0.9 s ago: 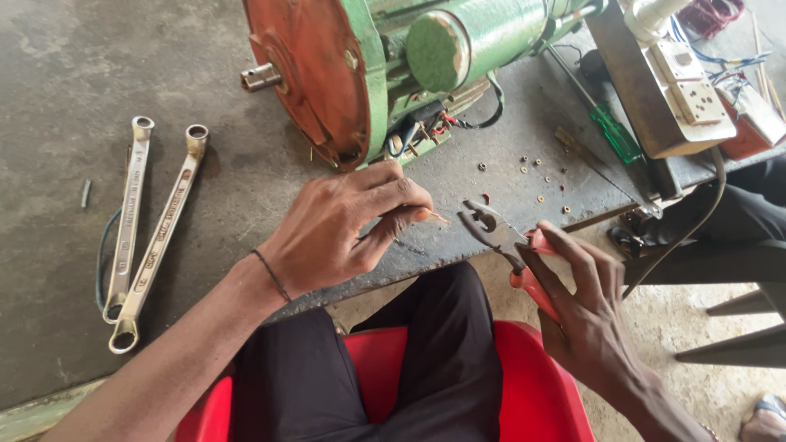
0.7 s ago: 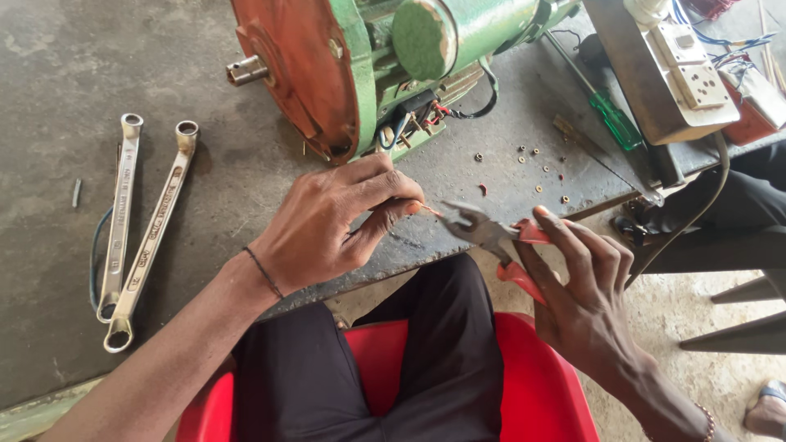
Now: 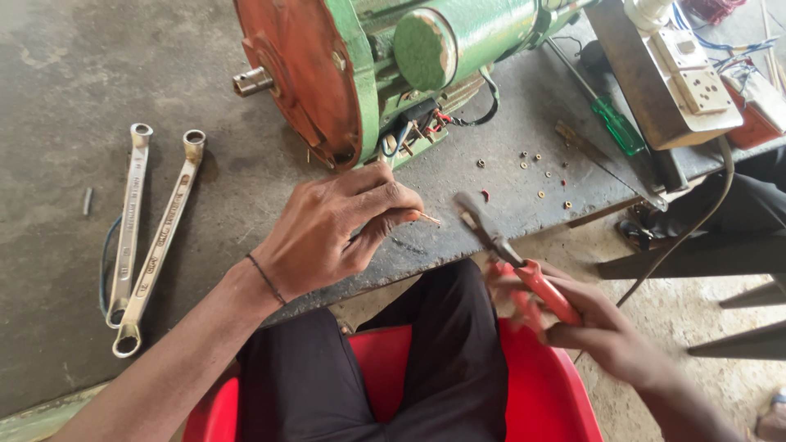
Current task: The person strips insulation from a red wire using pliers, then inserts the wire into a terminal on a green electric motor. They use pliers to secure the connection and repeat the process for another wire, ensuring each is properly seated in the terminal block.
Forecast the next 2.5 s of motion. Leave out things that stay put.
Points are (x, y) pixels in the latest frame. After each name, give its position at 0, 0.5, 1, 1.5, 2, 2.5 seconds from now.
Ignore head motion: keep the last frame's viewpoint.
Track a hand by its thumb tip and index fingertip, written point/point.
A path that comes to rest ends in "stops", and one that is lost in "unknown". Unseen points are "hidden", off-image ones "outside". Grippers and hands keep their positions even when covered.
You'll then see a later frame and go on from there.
red-handled pliers: (510, 258) (492, 245) (526, 247) (512, 242) (492, 228) (489, 257)
left hand: (409, 221)/(419, 208) (405, 218)/(418, 207) (404, 215)/(413, 206) (397, 216)/(405, 200) (386, 216)/(409, 192) (393, 212)/(407, 202)
right hand: (550, 336)/(514, 277) (550, 278)/(522, 256) (551, 308)/(531, 262) (560, 274)/(536, 244) (560, 250)/(521, 229) (538, 332)/(497, 277)

